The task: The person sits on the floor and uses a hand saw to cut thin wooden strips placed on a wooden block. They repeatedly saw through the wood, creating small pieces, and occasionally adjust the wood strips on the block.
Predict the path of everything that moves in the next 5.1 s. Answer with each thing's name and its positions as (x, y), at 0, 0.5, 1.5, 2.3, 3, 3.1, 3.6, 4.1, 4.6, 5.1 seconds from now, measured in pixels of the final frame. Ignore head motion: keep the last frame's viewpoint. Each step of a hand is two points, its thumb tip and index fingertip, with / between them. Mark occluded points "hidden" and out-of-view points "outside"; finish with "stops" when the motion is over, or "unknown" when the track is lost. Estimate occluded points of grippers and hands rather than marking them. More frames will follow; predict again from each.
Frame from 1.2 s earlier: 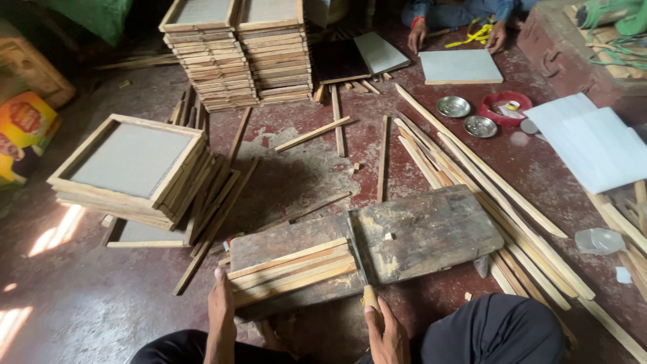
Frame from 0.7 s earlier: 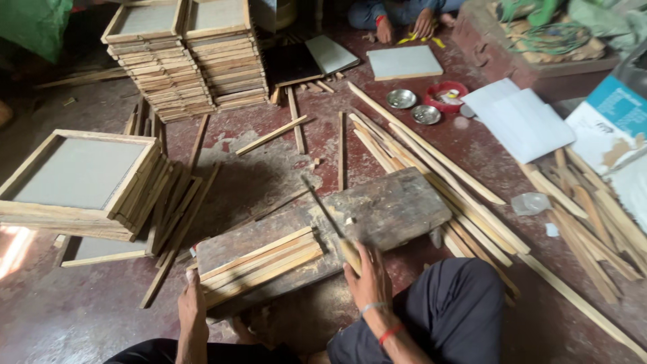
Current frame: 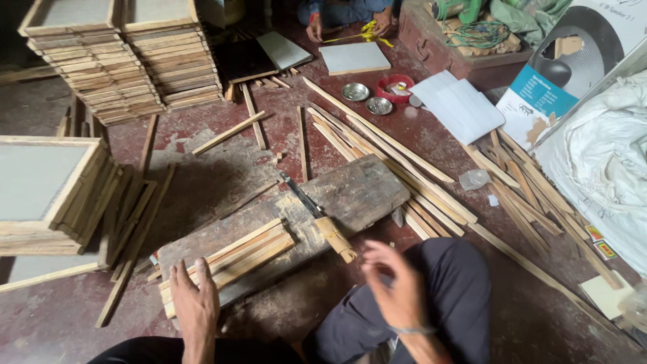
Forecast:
short wooden strip: (229, 132) (229, 132) (229, 132) (229, 132) (230, 133) (231, 142) (198, 214) (195, 242) (203, 247) (218, 247)
bundle of cut wooden strips: (231, 265) (224, 266) (233, 265) (247, 275) (237, 276) (234, 278) (231, 267) (227, 267) (226, 264) (234, 269)
left hand: (200, 258)/(176, 260) (245, 277)/(213, 247) (244, 278)/(216, 247) (261, 258)/(245, 253) (264, 257)/(251, 253) (266, 256)/(253, 252) (272, 261)/(258, 246) (170, 270)/(157, 251) (170, 268)/(170, 263) (239, 282)/(230, 240)
right hand: (365, 267)/(368, 244) (449, 241)/(455, 238) unknown

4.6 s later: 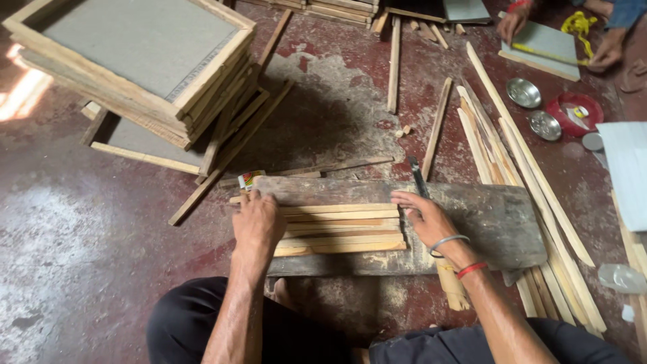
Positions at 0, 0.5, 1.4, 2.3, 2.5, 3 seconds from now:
hand saw with wooden handle: (437, 235) (443, 239) (401, 230) stops
short wooden strip: (318, 208) (332, 216) (325, 212) stops
long pale wooden strip: hidden hidden hidden (499, 248) (510, 241) (551, 220)
left hand: (272, 208)/(271, 200) (330, 256)/(341, 208) (326, 261)/(330, 201) (320, 258)/(329, 204) (317, 256)/(323, 202) (325, 256)/(330, 201)
right hand: (409, 211)/(394, 192) (432, 268)/(448, 239) (532, 254)/(531, 246) (527, 302)/(526, 297) (545, 314)/(537, 309) (627, 317)/(625, 300)

